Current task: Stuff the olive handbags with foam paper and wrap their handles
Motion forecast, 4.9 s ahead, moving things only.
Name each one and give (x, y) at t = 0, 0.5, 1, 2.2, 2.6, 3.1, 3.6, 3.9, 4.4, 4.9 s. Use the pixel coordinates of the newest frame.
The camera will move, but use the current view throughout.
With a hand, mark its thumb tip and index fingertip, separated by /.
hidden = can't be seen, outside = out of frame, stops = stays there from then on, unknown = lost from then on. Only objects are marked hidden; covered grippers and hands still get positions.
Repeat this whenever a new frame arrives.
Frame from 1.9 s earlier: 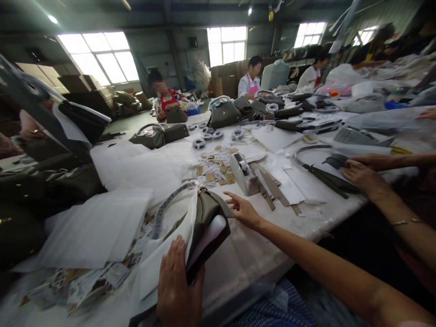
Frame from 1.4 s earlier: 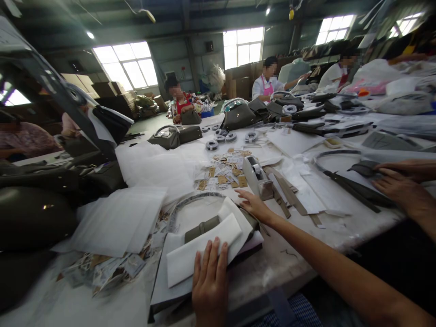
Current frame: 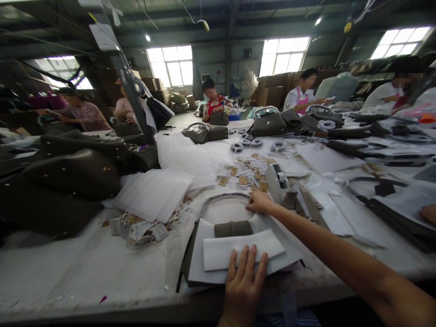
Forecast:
olive handbag with white foam padding: (236, 245) (235, 242) (235, 240) (234, 241) (230, 230) stops
thin white foam strip: hidden (245, 203) (249, 205) hidden (267, 230) (273, 237) (271, 237) (272, 236) (269, 246) (268, 227)
left hand: (261, 272)/(267, 255) (259, 268)/(265, 252) (259, 267)/(265, 251) (259, 267)/(261, 254) (249, 253)/(256, 237) (257, 256)/(269, 244) (250, 254)/(266, 242) (248, 253)/(266, 242) (250, 254)/(267, 242) (256, 255)/(267, 242)

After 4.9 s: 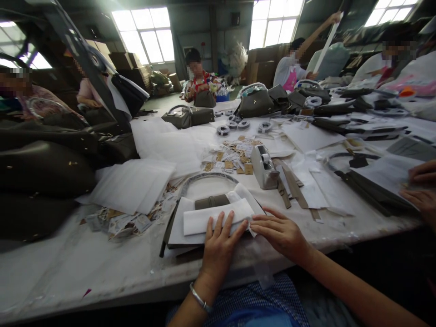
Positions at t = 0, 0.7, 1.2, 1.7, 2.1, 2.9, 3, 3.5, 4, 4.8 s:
thin white foam strip: (248, 209) (248, 224) (249, 225) (249, 209) (249, 213) (246, 209) (246, 207) (243, 205) (246, 206) (253, 229)
right hand: (261, 231)/(250, 229) (236, 208)/(228, 199) (229, 204)/(228, 202) (256, 248)/(243, 217) (263, 234)/(256, 236) (265, 240)/(256, 234) (257, 233)/(248, 222) (253, 227)/(244, 216) (262, 236)/(253, 222) (276, 275)/(260, 275)

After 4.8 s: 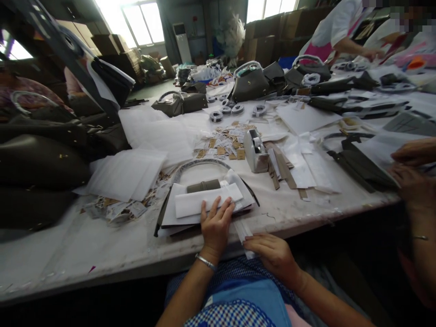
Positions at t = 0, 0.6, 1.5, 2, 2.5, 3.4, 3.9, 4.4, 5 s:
thin white foam strip: (240, 209) (238, 199) (233, 197) (233, 195) (233, 193) (232, 193) (232, 195) stops
piece of clear tape: hidden hidden hidden hidden hidden (276, 159) (239, 186) (227, 193) (230, 195)
right hand: (259, 247)/(245, 248) (250, 216)/(241, 219) (224, 190)/(224, 188) (259, 142)/(259, 146) unknown

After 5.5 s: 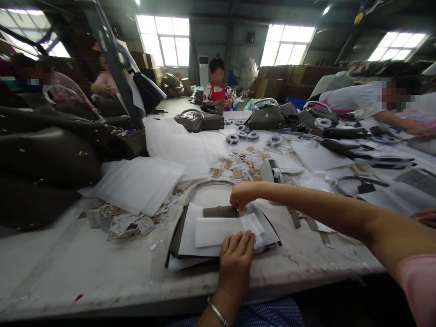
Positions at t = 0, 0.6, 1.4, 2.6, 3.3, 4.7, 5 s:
olive handbag with white foam padding: (223, 229) (224, 229) (226, 231) (226, 227) (221, 213) (230, 211) (229, 212)
thin white foam strip: (253, 225) (253, 226) (257, 232) (256, 220) (243, 201) (253, 198) (252, 196)
thin white foam strip: hidden hidden hidden hidden hidden (296, 234) (283, 247)
left hand: (254, 249)/(256, 236) (255, 250)/(256, 236) (252, 251)/(256, 239) (203, 249)/(216, 235) (202, 245)/(207, 231) (212, 240)/(217, 225) (212, 241)/(214, 224)
right hand: (241, 214)/(238, 210) (236, 204)/(230, 204) (244, 216)/(238, 209) (250, 260)/(251, 254) (239, 255)/(231, 236) (294, 252)/(282, 249) (290, 266)/(280, 260)

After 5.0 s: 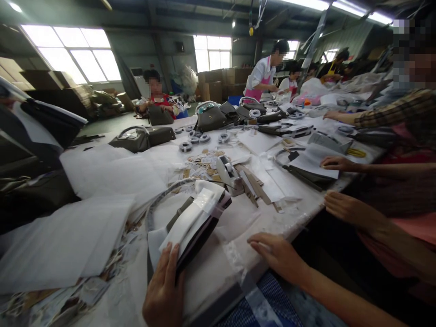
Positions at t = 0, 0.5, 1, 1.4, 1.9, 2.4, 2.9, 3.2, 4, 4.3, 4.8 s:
olive handbag with white foam padding: (189, 225) (179, 223) (173, 219) (196, 207) (214, 241) (213, 241) (211, 240) (211, 240) (215, 234) stops
thin white foam strip: (208, 199) (192, 195) (183, 194) (204, 182) (238, 219) (237, 225) (236, 231) (237, 230) (233, 216) stops
thin white foam strip: (244, 234) (216, 221) (210, 227) (203, 225) (196, 222) (189, 220) (170, 201) (170, 203) (203, 267) (205, 272) (206, 270)
left hand: (179, 265)/(173, 248) (167, 266)/(150, 253) (161, 267)/(141, 256) (173, 264)/(159, 252) (201, 281)/(213, 264) (203, 281)/(214, 265) (203, 277)/(213, 263) (205, 277)/(215, 261) (203, 283)/(204, 267) (201, 282)/(202, 267) (202, 281)/(205, 263)
right hand: (252, 249)/(245, 248) (210, 235)/(204, 221) (216, 254)/(209, 232) (191, 282)/(181, 265) (199, 212)/(202, 215) (189, 209)/(194, 211) (178, 204)/(177, 202) (171, 207)/(173, 203) (216, 275)/(203, 283) (221, 284)/(207, 288) (211, 266)/(198, 252)

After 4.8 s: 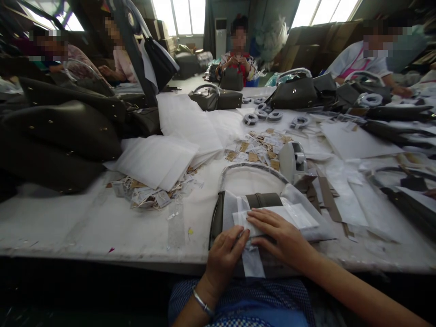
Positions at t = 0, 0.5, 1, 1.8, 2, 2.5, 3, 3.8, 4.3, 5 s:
thin white foam strip: (248, 238) (246, 234) (248, 234) (246, 224) (247, 223) (247, 223) (247, 225) (243, 222) (247, 224) (251, 250)
left hand: (240, 242)/(248, 232) (240, 243)/(247, 230) (240, 242)/(248, 228) (243, 244)/(249, 231) (242, 243)/(250, 231) (244, 248)/(254, 238) (242, 252)/(253, 241) (241, 250)/(253, 240) (241, 248)/(253, 237) (240, 245)/(253, 235)
right hand: (255, 238)/(247, 220) (254, 246)/(245, 226) (253, 233)/(249, 234) (262, 240)/(253, 237) (266, 247)/(254, 243) (268, 258)/(256, 253) (264, 257)/(256, 252) (238, 206)/(235, 206) (276, 270)/(260, 261) (272, 289)/(260, 286)

